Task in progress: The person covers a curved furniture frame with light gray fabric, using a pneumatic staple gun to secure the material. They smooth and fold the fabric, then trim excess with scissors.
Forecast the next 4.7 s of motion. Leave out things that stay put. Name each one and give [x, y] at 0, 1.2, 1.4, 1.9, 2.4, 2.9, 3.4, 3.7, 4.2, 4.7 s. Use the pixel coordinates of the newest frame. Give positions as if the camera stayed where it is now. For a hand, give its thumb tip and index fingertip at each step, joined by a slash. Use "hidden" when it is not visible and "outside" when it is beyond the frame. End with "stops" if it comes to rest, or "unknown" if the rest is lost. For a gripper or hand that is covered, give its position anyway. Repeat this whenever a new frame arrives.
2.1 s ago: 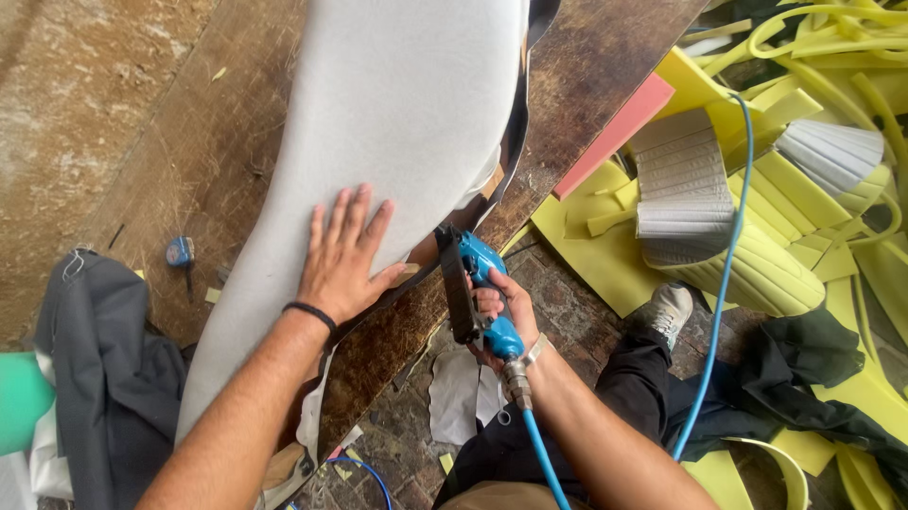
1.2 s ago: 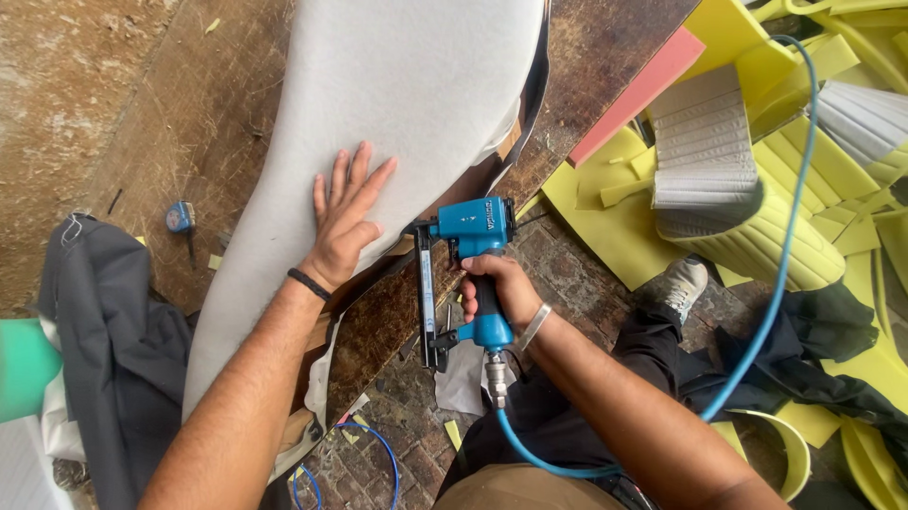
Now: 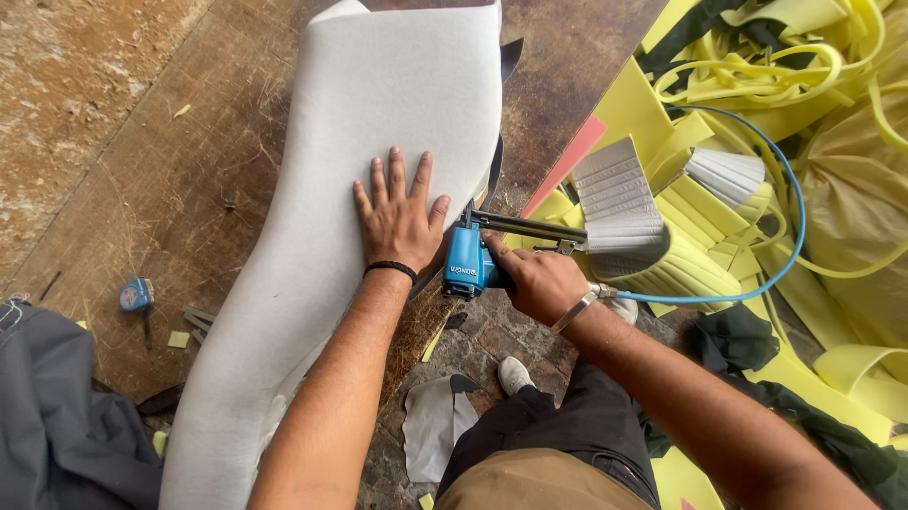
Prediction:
curved furniture frame covered in light gray fabric: [340, 248] [340, 248] [340, 248] [340, 248] [362, 274] [383, 296] [375, 317] [330, 328] [256, 214] [299, 204]
blue pneumatic staple gun: [499, 255] [529, 262] [556, 216] [587, 84] [564, 66] stops
left hand: [444, 195]/[424, 150] [434, 197]/[420, 156] [441, 195]/[405, 153] [494, 138]/[449, 99] [415, 228]/[374, 209] [216, 454]/[205, 455] outside outside outside [141, 204]/[96, 204]
right hand: [505, 277]/[485, 228] [536, 282]/[517, 240] [569, 249]/[559, 200] [583, 112]/[573, 83] [450, 89]/[437, 67] [299, 311]/[295, 272] [324, 81]/[374, 75] outside/[396, 16] [593, 243]/[584, 207] [374, 162]/[385, 107]

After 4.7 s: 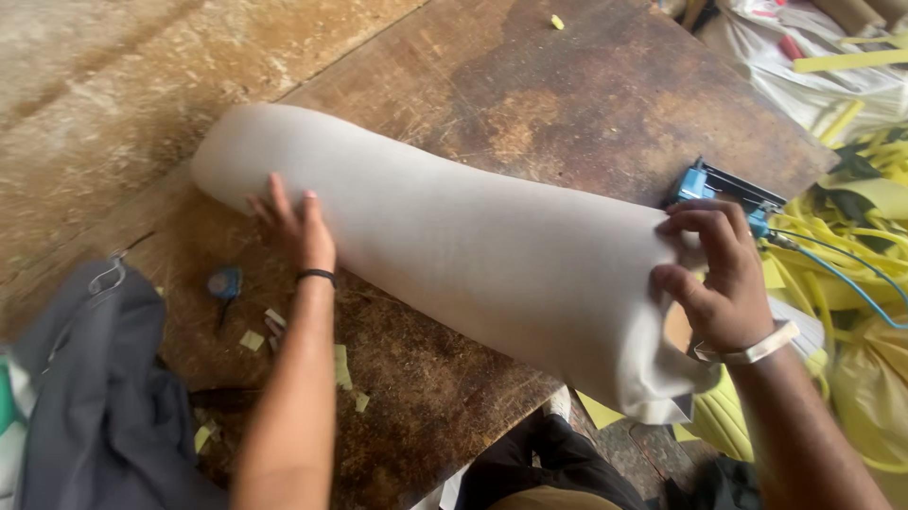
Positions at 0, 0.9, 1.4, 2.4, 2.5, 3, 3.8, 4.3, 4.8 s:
curved furniture frame covered in light gray fabric: [468, 248] [519, 240] [547, 249] [535, 284] [499, 305] [420, 351] [474, 310] [458, 288] [454, 294]
left hand: [308, 192]/[262, 176] [729, 237]/[708, 203] [586, 176]/[590, 171] [631, 324]/[624, 291] [531, 398]/[520, 351] [351, 462]/[353, 447] [451, 304]/[401, 271] [571, 333]/[532, 294] [566, 337]/[542, 293]
right hand: [658, 275]/[668, 225] [768, 281]/[766, 247] [727, 258]/[705, 275] [867, 348]/[770, 352] [716, 260]/[685, 280] [503, 277]/[486, 280] [602, 302]/[544, 317] [551, 288]/[533, 299] [648, 238]/[671, 202]

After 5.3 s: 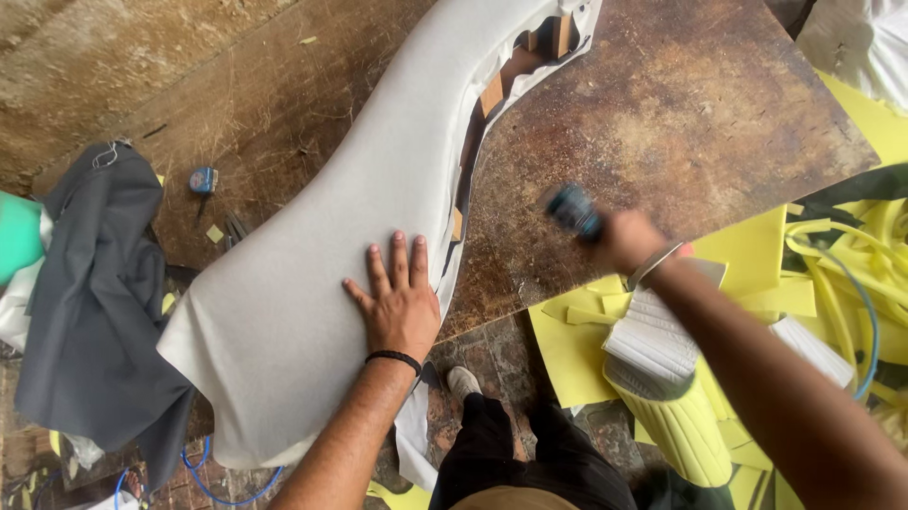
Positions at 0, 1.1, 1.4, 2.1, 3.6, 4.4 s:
blue pneumatic staple gun: [589, 220] [510, 262] [522, 278] [562, 311] [579, 345] [592, 339]
left hand: [431, 290]/[418, 240] [430, 287]/[419, 234] [433, 288]/[423, 236] [517, 338]/[507, 269] [560, 294]/[553, 296] [544, 282]/[541, 286]
right hand: [587, 250]/[593, 228] [510, 277]/[490, 242] [519, 290]/[523, 260] [570, 311]/[544, 295] [590, 346]/[563, 322] [602, 349]/[577, 330]

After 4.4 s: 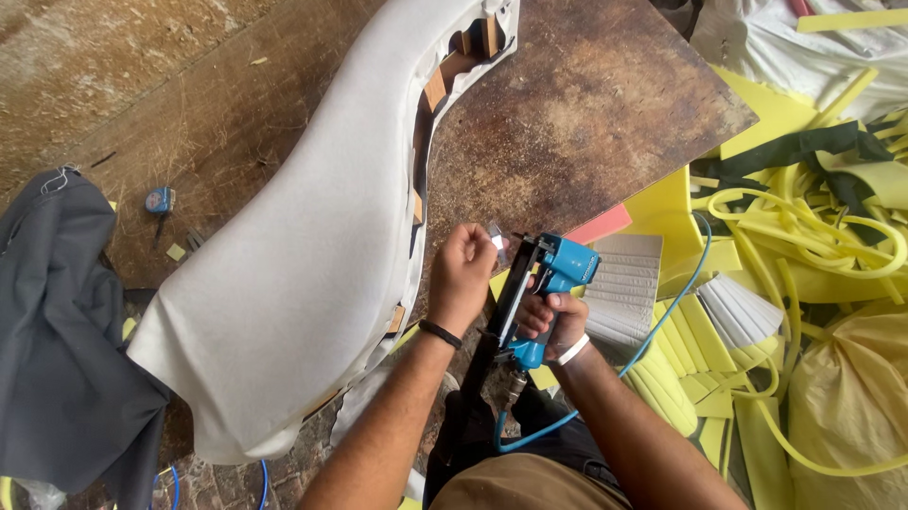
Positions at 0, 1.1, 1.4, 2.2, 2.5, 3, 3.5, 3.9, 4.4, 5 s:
blue pneumatic staple gun: [542, 290] [560, 271] [560, 256] [484, 251] [465, 256] [458, 243] [458, 243] [457, 241] [463, 278] [450, 319]
left hand: [492, 243]/[490, 247] [464, 322]/[480, 308] [428, 292]/[455, 295] [401, 246]/[383, 224] [398, 253]/[375, 216] [397, 251]/[374, 213] [394, 249]/[370, 212] [393, 249]/[370, 211] [366, 236]/[331, 211] [360, 236]/[339, 210]
right hand: [553, 300]/[530, 288] [572, 273]/[555, 257] [571, 256]/[552, 234] [489, 272]/[479, 239] [471, 267]/[437, 239] [462, 262]/[443, 236] [467, 261]/[439, 228] [462, 256]/[442, 225] [476, 251]/[450, 270] [455, 290]/[437, 305]

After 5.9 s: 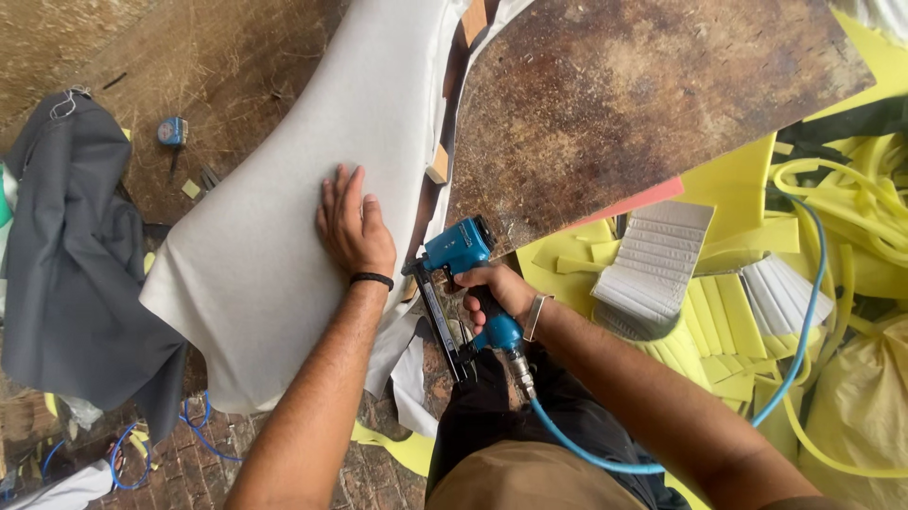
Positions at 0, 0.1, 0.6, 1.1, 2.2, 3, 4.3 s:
curved furniture frame covered in light gray fabric: [345, 170] [345, 170] [337, 206] [334, 217] stops
blue pneumatic staple gun: [463, 288] [464, 284] [453, 368] [400, 400] [344, 437] [390, 418] [408, 371]
left hand: [371, 196]/[359, 169] [378, 195]/[363, 167] [355, 332]/[332, 287] [362, 334]/[359, 292] [295, 322]/[331, 272] [297, 322]/[331, 275] [286, 319]/[315, 266]
right hand: [459, 277]/[456, 291] [458, 277]/[454, 291] [478, 336]/[450, 340] [436, 360]/[432, 377] [375, 387]/[360, 384] [401, 406]/[417, 361] [439, 366]/[439, 328]

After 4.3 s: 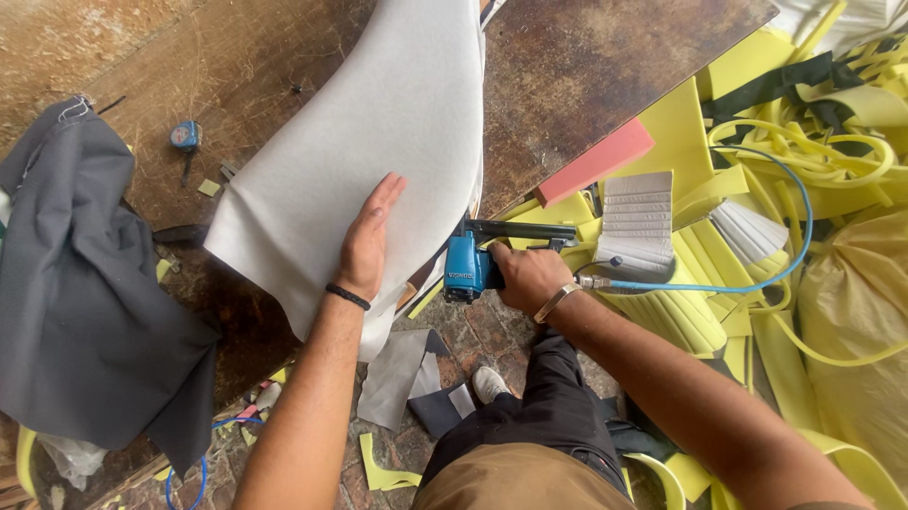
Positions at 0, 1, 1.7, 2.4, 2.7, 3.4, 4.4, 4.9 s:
curved furniture frame covered in light gray fabric: [376, 170] [376, 170] [413, 142] [361, 118] [360, 90] [374, 47] [400, 81] [396, 79]
blue pneumatic staple gun: [499, 258] [615, 112] [614, 90] stops
left hand: [383, 209]/[392, 175] [478, 135]/[441, 99] [288, 189]/[296, 195] [151, 178]/[194, 171] [286, 110]/[279, 86] [368, 96]/[352, 62] [398, 185]/[363, 83] [369, 161]/[360, 159]
right hand: [507, 281]/[500, 246] [600, 152]/[600, 110] [469, 150]/[492, 140] [458, 109]/[476, 120] [433, 46]/[423, 69] [430, 282]/[435, 251] [439, 150]/[442, 185] [418, 180]/[428, 156]

